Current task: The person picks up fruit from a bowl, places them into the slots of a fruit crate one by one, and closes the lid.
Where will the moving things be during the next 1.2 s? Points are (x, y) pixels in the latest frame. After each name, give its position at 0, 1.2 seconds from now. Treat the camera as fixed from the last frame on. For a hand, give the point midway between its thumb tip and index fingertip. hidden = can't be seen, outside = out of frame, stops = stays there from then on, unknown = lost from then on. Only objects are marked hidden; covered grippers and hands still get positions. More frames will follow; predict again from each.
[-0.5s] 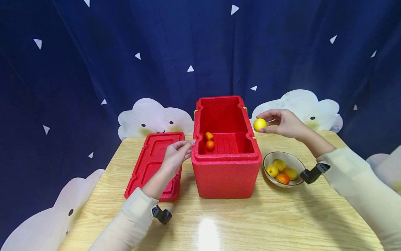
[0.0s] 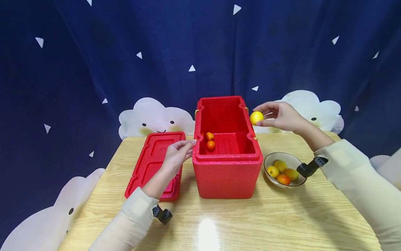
round yellow fruit: (257, 119) (239, 105)
right hand: (257, 118) (240, 105)

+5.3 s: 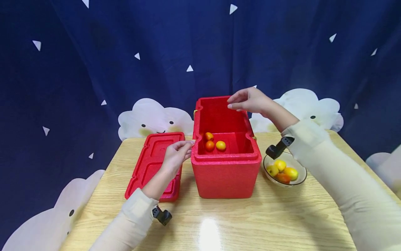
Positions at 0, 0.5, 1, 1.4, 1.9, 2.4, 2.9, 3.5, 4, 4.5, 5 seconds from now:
yellow lemon: (273, 171) (273, 171) (273, 171) (273, 171) (272, 171) (275, 171) (275, 166) (276, 158) (274, 151) (270, 145) (266, 138)

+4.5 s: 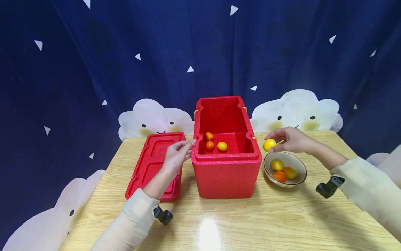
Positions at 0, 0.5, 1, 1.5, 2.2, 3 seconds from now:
yellow lemon: (270, 145) (267, 138) (265, 130) (261, 124) (251, 117) (234, 109)
right hand: (268, 146) (266, 139) (264, 132) (260, 125) (251, 117) (235, 110)

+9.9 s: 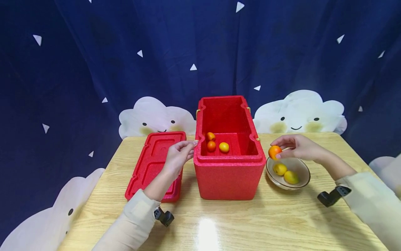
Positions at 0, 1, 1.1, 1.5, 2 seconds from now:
orange tangerine: (275, 153) (270, 131) (270, 129) (266, 121) (255, 109)
right hand: (276, 152) (271, 130) (270, 128) (266, 119) (256, 110)

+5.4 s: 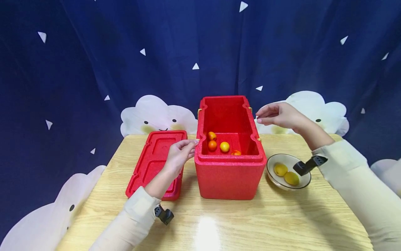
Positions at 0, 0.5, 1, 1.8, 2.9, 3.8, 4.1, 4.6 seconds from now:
yellow lemon: (292, 178) (292, 178) (292, 178) (291, 181) (285, 166) (279, 150) (278, 146) (275, 137)

